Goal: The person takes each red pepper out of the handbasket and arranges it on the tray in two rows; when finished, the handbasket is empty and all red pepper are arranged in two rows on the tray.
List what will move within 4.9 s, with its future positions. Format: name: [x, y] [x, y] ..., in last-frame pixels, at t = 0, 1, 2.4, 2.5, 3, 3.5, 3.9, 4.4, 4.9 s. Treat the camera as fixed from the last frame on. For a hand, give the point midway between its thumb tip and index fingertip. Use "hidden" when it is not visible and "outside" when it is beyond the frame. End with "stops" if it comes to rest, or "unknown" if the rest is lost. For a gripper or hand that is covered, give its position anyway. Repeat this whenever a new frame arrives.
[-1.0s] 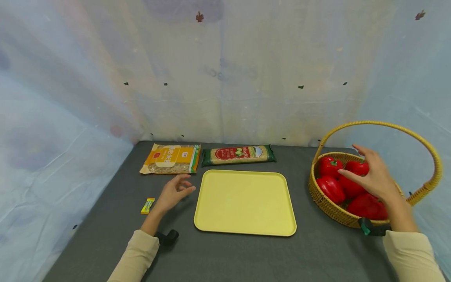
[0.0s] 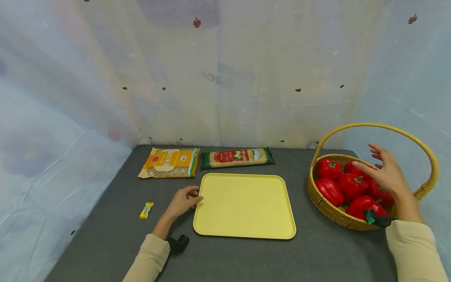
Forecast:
red bell pepper: [356, 170] [356, 170] [360, 165] [361, 161] [347, 157] [295, 156] [261, 161] [236, 166] [221, 172]
right hand: [363, 153] [362, 154] [362, 158] [364, 154] [350, 151] [299, 152] [262, 157] [235, 162] [221, 170]

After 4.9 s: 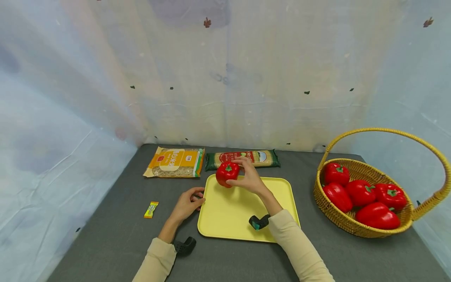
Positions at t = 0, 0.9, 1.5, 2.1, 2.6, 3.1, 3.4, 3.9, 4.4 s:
red bell pepper: [227, 174] [220, 176] stops
right hand: [227, 171] [220, 172] [219, 173] [222, 173] [244, 171] [296, 171] [323, 166] [338, 159] [337, 160]

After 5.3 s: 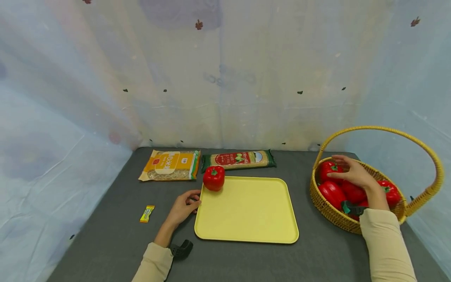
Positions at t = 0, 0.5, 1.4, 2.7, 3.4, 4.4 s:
red bell pepper: [330, 172] [331, 171] [336, 165] [305, 164] [260, 172] [246, 177]
right hand: [330, 166] [329, 169] [336, 160] [304, 160] [257, 168] [242, 173]

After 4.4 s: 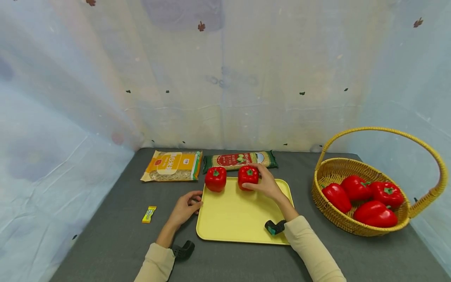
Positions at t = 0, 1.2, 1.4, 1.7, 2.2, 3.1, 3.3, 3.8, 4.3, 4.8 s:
right hand: [243, 174] [242, 173] [244, 174] [247, 171] [257, 166] [310, 161] [320, 162] [336, 161] [344, 164] [343, 171]

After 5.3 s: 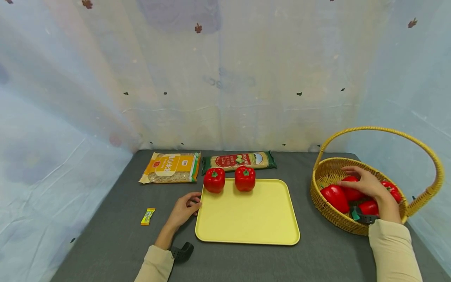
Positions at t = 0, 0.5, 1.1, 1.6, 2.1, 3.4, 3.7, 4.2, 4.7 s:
red bell pepper: [352, 187] [352, 189] [350, 179] [349, 170] [338, 165] [279, 176] [278, 179] [276, 180] [274, 180]
right hand: [339, 176] [339, 184] [344, 173] [348, 164] [342, 163] [276, 173] [273, 177] stops

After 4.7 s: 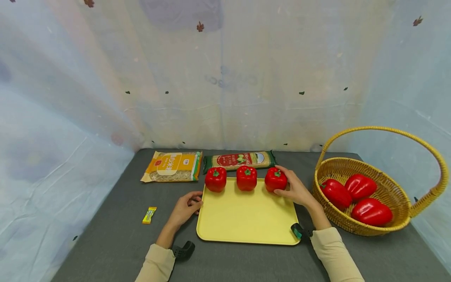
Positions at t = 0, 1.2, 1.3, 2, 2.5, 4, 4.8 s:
right hand: [273, 179] [277, 179] [277, 179] [277, 176] [291, 169] [353, 163] [360, 180]

